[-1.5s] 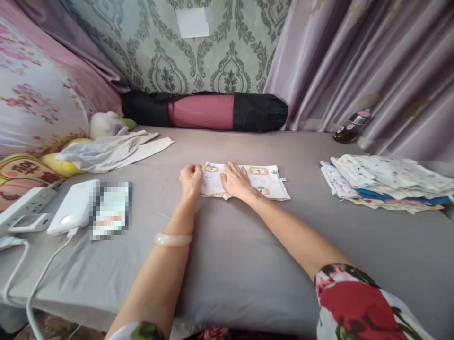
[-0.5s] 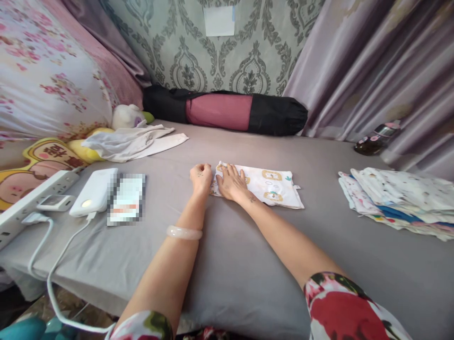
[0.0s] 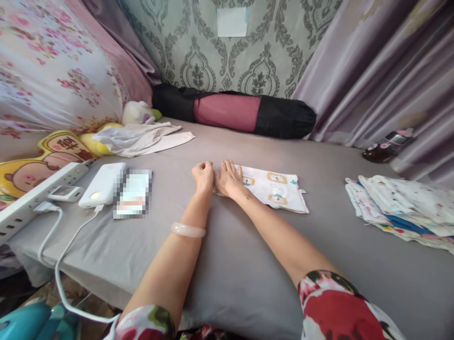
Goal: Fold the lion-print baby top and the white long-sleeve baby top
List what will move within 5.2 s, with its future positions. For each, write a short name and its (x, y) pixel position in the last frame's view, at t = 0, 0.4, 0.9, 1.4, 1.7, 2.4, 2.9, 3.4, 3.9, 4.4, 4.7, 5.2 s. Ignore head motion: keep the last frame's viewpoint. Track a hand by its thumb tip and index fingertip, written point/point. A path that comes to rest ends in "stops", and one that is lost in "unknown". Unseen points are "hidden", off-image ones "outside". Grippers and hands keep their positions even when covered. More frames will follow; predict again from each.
left hand: (210, 164)/(213, 165) (210, 165)/(213, 164) (217, 166)/(219, 167) (225, 169)/(227, 170) (230, 176)/(234, 173) (231, 177)/(235, 173) (232, 176)/(234, 173) (231, 176)/(233, 173) (231, 176)/(233, 173) (231, 176)/(233, 173) (223, 169)/(221, 168) (223, 172)/(217, 177)
right hand: (217, 171)/(223, 163) (215, 173)/(221, 164) (224, 174)/(227, 167) (237, 176)/(240, 168) (239, 177)/(242, 169) (260, 184)/(259, 174) (271, 183)/(268, 175) (272, 184)/(268, 177) (278, 182)/(278, 175) (283, 181)/(286, 176) (302, 177)/(298, 177) (296, 185)/(296, 194)

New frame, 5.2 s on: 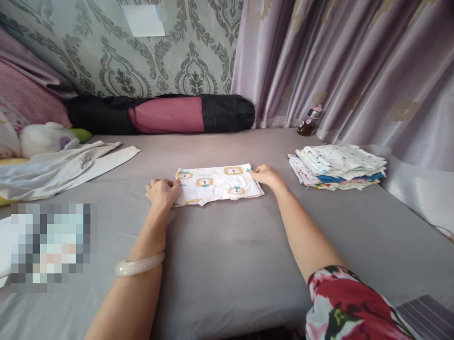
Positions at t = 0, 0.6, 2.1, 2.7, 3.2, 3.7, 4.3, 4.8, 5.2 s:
lion-print baby top: (216, 185) (215, 183) (326, 141) (324, 154) (320, 157) (320, 157) (319, 155) (326, 153) (326, 154)
right hand: (250, 172)/(253, 179) (249, 171)/(254, 180) (371, 123)/(379, 119) (363, 141)/(374, 136) (361, 149)/(373, 143) (362, 149)/(360, 152) (327, 149)/(331, 145) (309, 142)/(312, 137) (298, 156)/(302, 145)

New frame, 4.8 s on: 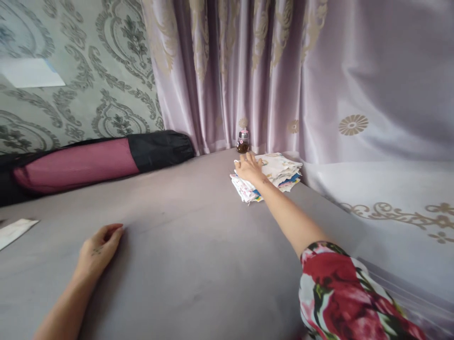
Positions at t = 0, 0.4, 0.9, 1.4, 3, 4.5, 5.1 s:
white long-sleeve baby top: (16, 231) (16, 231) (16, 231) (16, 231) outside (48, 227) (31, 210)
left hand: (124, 229)/(123, 229) (124, 230)/(124, 229) (123, 229)/(126, 229) (119, 227)/(128, 225) outside (90, 207)/(92, 201) (81, 208)/(87, 200)
right hand: (237, 162)/(241, 156) (233, 176)/(236, 165) (203, 193)/(206, 180) (172, 212)/(178, 201) (173, 213)/(178, 202) (125, 195)/(131, 195) (115, 172)/(122, 172)

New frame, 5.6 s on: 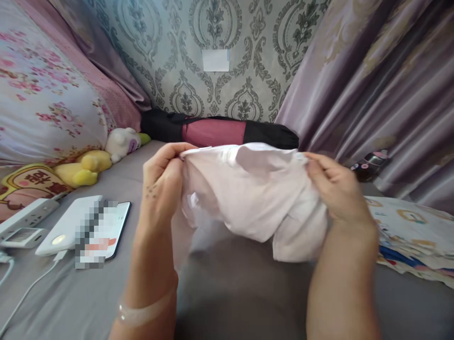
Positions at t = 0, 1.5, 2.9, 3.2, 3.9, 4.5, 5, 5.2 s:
white long-sleeve baby top: (248, 194) (238, 212) (277, 162) (263, 163) (281, 183) (246, 228) (244, 225) (241, 221)
right hand: (307, 163)/(297, 158) (273, 184)/(287, 195) (353, 109)/(341, 115) (338, 119)/(328, 119) outside (274, 179)/(270, 179) (267, 183)/(265, 183) (262, 179)/(260, 180)

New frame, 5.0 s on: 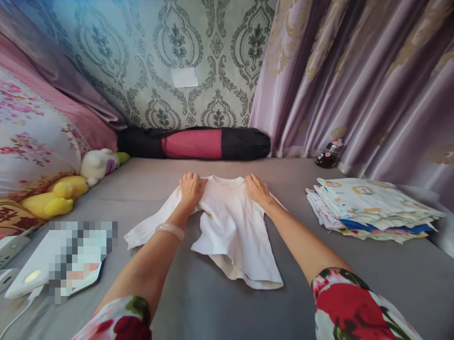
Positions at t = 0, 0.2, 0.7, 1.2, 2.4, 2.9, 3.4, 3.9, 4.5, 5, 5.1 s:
white long-sleeve baby top: (231, 225) (229, 221) (227, 215) (224, 212) (221, 209) (226, 210) (225, 209) (221, 213) stops
left hand: (205, 180)/(200, 180) (205, 179)/(196, 179) (206, 177)/(198, 176) (173, 193)/(169, 197) (175, 203)/(173, 203) (198, 245)/(195, 224) (187, 229)/(190, 220) (168, 239)/(181, 226) (170, 244)/(187, 228) (181, 212)/(183, 212) (183, 205)/(185, 204)
right hand: (247, 181)/(245, 182) (242, 179)/(241, 180) (242, 176)/(241, 177) (219, 182)/(216, 178) (207, 180)/(207, 174) (259, 235)/(258, 226) (264, 246)/(258, 231) (271, 243)/(262, 225) (274, 248)/(254, 231) stops

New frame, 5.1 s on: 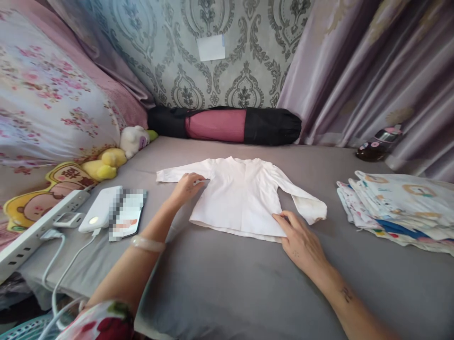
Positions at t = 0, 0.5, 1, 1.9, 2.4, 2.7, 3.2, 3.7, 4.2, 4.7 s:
left hand: (204, 183)/(205, 182) (203, 176)/(208, 178) (223, 193)/(227, 187) (267, 188)/(273, 183) (256, 179)/(263, 174) (260, 182)/(265, 176) (275, 187)/(277, 182) (278, 191)/(280, 182) (278, 191)/(283, 187) (275, 186)/(275, 180)
right hand: (292, 235)/(273, 217) (291, 234)/(271, 215) (291, 235)/(272, 217) (316, 203)/(313, 198) (288, 207)/(277, 205) (276, 199)/(279, 199) (324, 178)/(319, 177) (346, 179)/(336, 176) (322, 176)/(314, 177) (281, 169)/(279, 170)

